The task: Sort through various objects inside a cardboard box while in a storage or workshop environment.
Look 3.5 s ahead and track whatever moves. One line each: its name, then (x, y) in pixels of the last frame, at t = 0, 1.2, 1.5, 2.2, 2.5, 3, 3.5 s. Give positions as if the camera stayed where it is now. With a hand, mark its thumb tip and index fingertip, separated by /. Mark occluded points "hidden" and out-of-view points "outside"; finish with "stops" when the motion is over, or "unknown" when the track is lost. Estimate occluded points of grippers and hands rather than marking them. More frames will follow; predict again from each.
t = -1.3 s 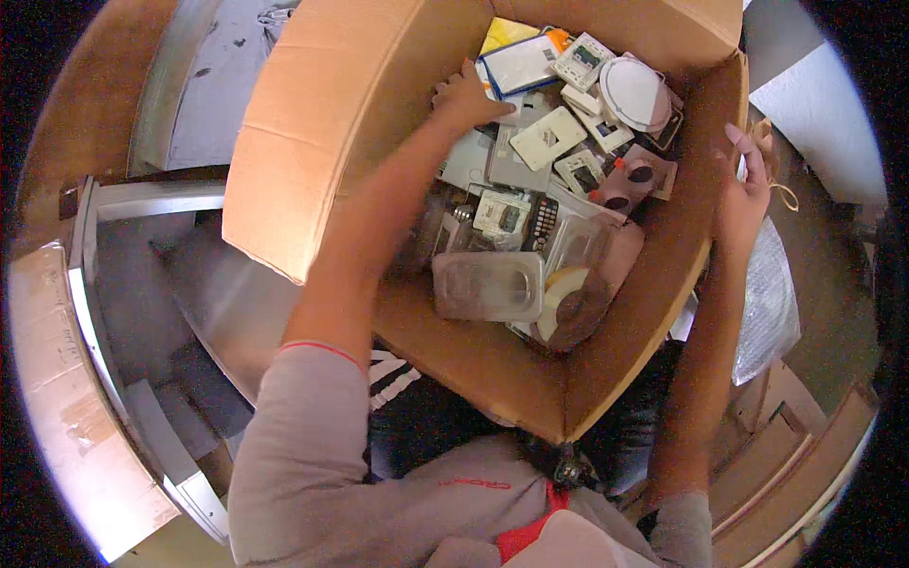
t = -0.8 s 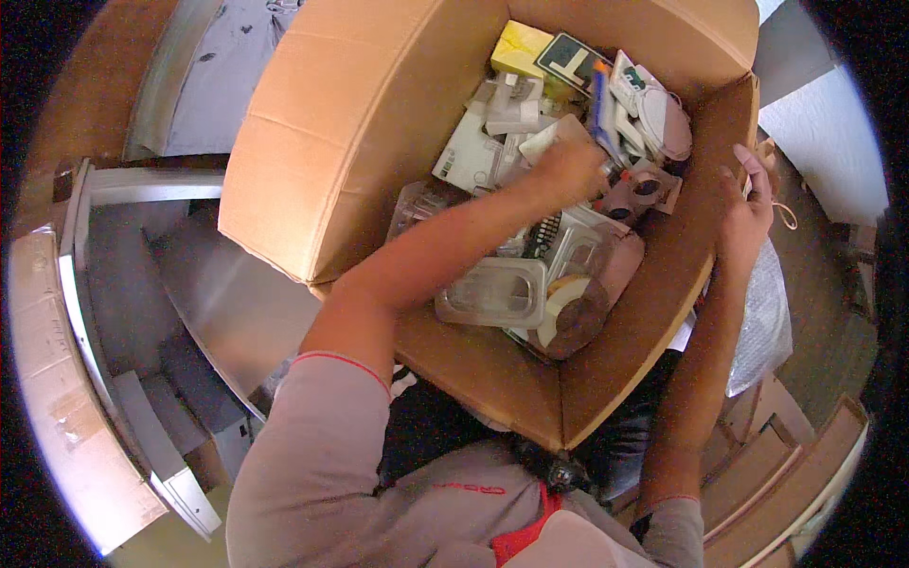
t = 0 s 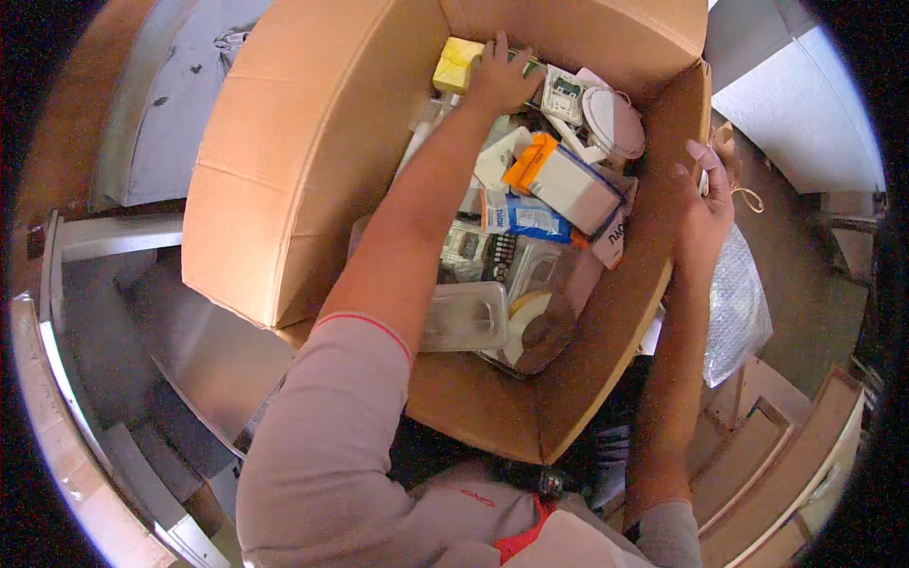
yellow plastic-wrapped package: (457, 64) (482, 74) (527, 81) (527, 185) (537, 261) (586, 284) (810, 243)
green and white sign: (523, 64) (516, 229) stops
left hand: (541, 72)/(524, 44) (467, 46)/(456, 56) (503, 67)/(491, 66) (519, 158)/(498, 147) (507, 231)/(491, 190) (495, 281)/(545, 216) (678, 101)/(649, 90)
right hand: (683, 168)/(693, 147) (672, 164)/(681, 146) (682, 169)/(688, 153) (683, 171)/(692, 153) (686, 169)/(694, 152) (685, 174)/(695, 156) (731, 212)/(737, 159)

